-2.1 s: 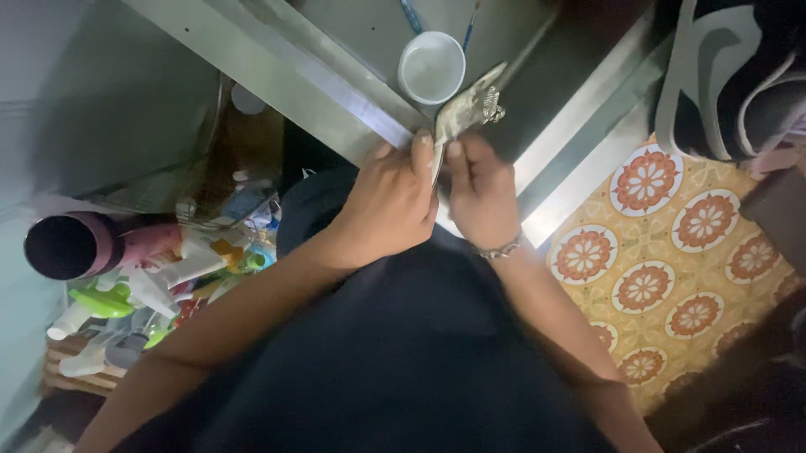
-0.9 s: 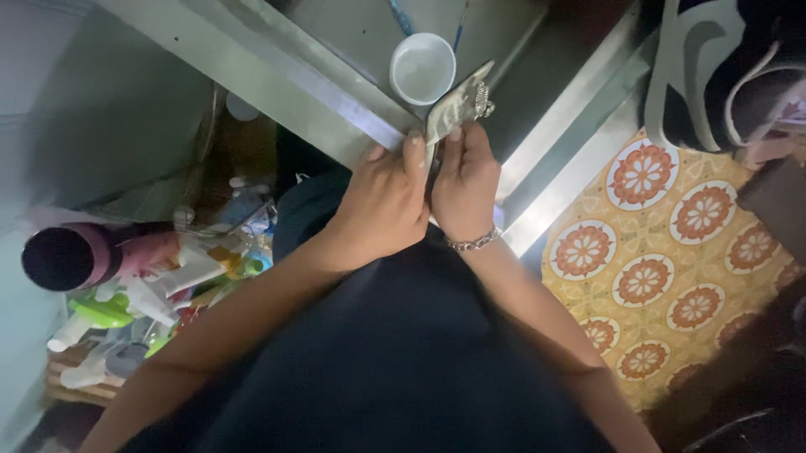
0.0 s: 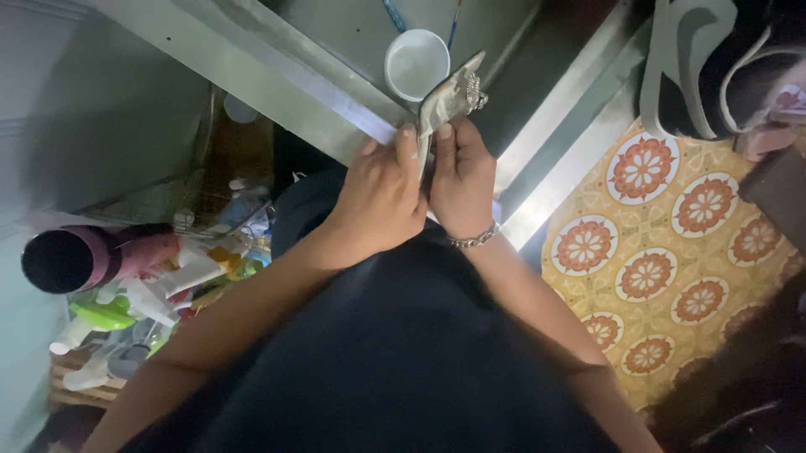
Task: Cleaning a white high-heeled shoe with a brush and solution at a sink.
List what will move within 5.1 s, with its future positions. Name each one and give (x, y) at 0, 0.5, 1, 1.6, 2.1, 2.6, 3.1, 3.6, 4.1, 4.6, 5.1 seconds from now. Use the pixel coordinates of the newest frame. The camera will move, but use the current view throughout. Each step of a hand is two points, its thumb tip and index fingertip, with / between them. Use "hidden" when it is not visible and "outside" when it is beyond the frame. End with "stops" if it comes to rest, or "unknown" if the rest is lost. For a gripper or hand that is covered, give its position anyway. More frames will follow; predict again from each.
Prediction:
white high-heeled shoe with rhinestone bow: (441, 106) (419, 140) (422, 141) (404, 138) (403, 128) (422, 109) (448, 116) (433, 110) (437, 106) (428, 87) (420, 101)
small blue-handled brush with orange bristles: hidden (446, 140) (485, 154) hidden hidden hidden hidden (433, 134) (429, 141) (424, 148) hidden
left hand: (414, 187)/(411, 127) (401, 175)/(408, 165) (389, 170)/(408, 169) (392, 165)/(394, 144) (396, 159)/(394, 151) (409, 176)/(388, 119) (407, 179)/(412, 126) (408, 172)/(411, 134) (412, 173)/(401, 145) (411, 171)/(395, 151) (406, 175)/(388, 144)
right hand: (447, 124)/(438, 135) (463, 155)/(451, 151) (497, 183)/(510, 164) (445, 139)/(435, 114) (443, 111)/(447, 110) (466, 139)/(475, 144) (461, 144)/(461, 141) (440, 147)/(444, 147) (451, 140)/(451, 138) (443, 147)/(447, 144) (445, 149)/(453, 143)

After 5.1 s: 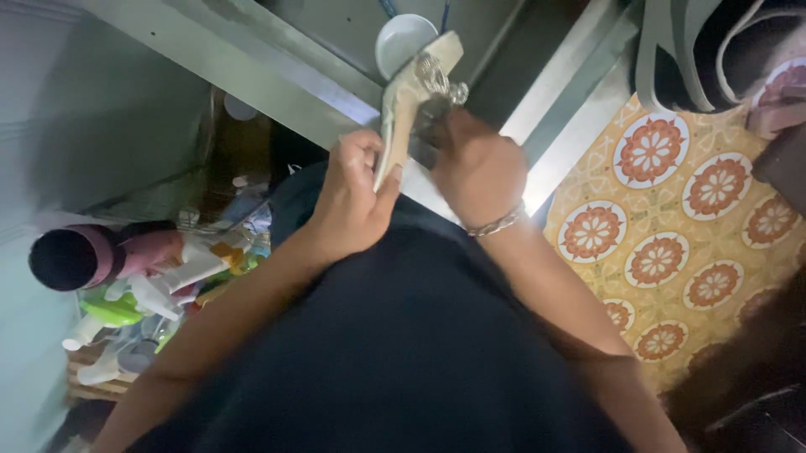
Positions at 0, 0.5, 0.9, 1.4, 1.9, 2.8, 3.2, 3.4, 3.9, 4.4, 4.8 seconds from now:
right hand: (435, 144)/(443, 137) (414, 153)/(427, 142) (431, 139)/(442, 137) (416, 155)/(430, 147) (428, 140)/(439, 135) (426, 149)/(435, 138) (424, 149)/(433, 140) (439, 137)/(443, 127) (425, 147)/(433, 138) (442, 129)/(447, 126) (438, 134)/(445, 128)

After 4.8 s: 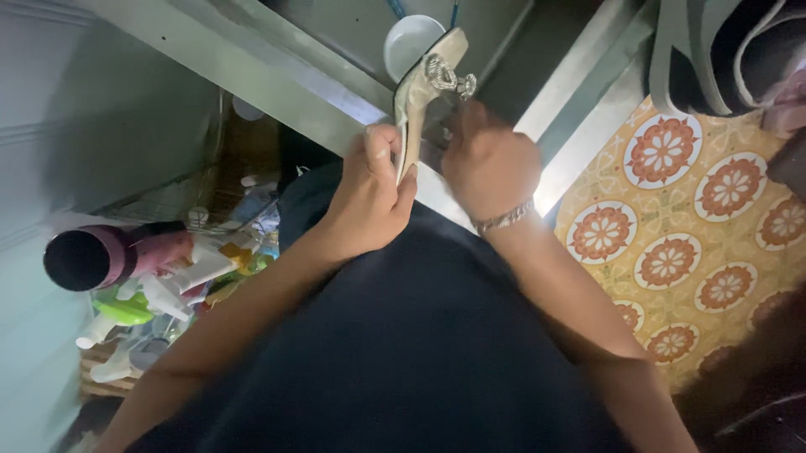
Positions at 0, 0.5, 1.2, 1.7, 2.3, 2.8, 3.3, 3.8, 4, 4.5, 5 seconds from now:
white high-heeled shoe with rhinestone bow: (417, 93) (416, 95) (420, 94) (419, 93) (418, 91) (401, 93) (426, 104) (445, 113) (440, 118) (329, 94) (314, 71)
small blue-handled brush with orange bristles: hidden hidden hidden hidden hidden (443, 139) (548, 108) (559, 103) (566, 99) (499, 56) (451, 25)
left hand: (411, 174)/(397, 138) (411, 172)/(394, 143) (413, 174)/(398, 140) (412, 176)/(398, 141) (411, 173)/(397, 140) (396, 156)/(375, 127) (346, 136)/(389, 158) (360, 148)/(418, 169) (344, 147)/(412, 149) (238, 131)/(275, 94) (274, 87)/(239, 71)
right hand: (449, 132)/(457, 126) (449, 146)/(454, 132) (446, 141)/(453, 128) (452, 137)/(458, 125) (441, 145)/(450, 138) (457, 148)/(462, 150) (541, 133)/(538, 139) (546, 131)/(550, 134) (559, 125)/(554, 130) (439, 40)/(441, 43) (475, 35)/(467, 19)

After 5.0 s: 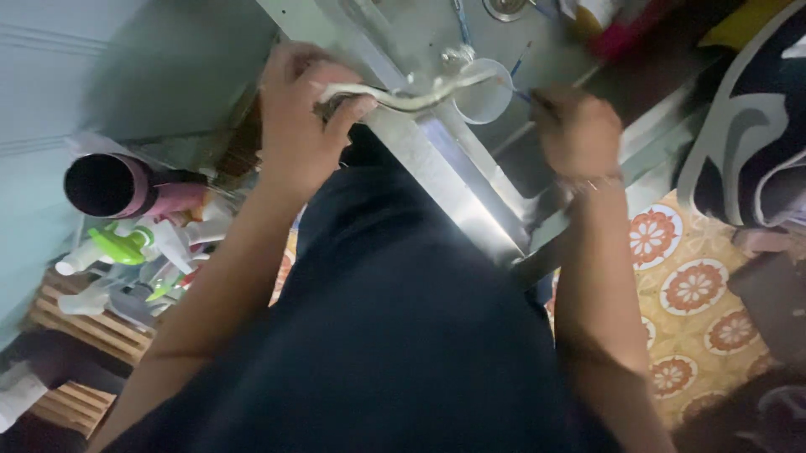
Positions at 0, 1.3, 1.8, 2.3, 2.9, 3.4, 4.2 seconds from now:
white high-heeled shoe with rhinestone bow: (409, 96) (506, 203) (505, 208) (499, 216) stops
small blue-handled brush with orange bristles: (520, 93) (564, 230) (546, 225) (538, 231) (532, 230) (539, 241) (553, 242)
left hand: (369, 96)/(346, 73) (497, 221)/(501, 200) (495, 222)/(494, 207) (485, 233)/(485, 214) (486, 235)/(487, 216) (481, 229)/(489, 214) (486, 233)/(491, 213)
right hand: (538, 109)/(535, 93) (579, 242)/(586, 247) (565, 231)/(575, 224) (561, 229)/(562, 226) (554, 231)/(556, 221) (557, 243)/(566, 239) (575, 241)/(581, 243)

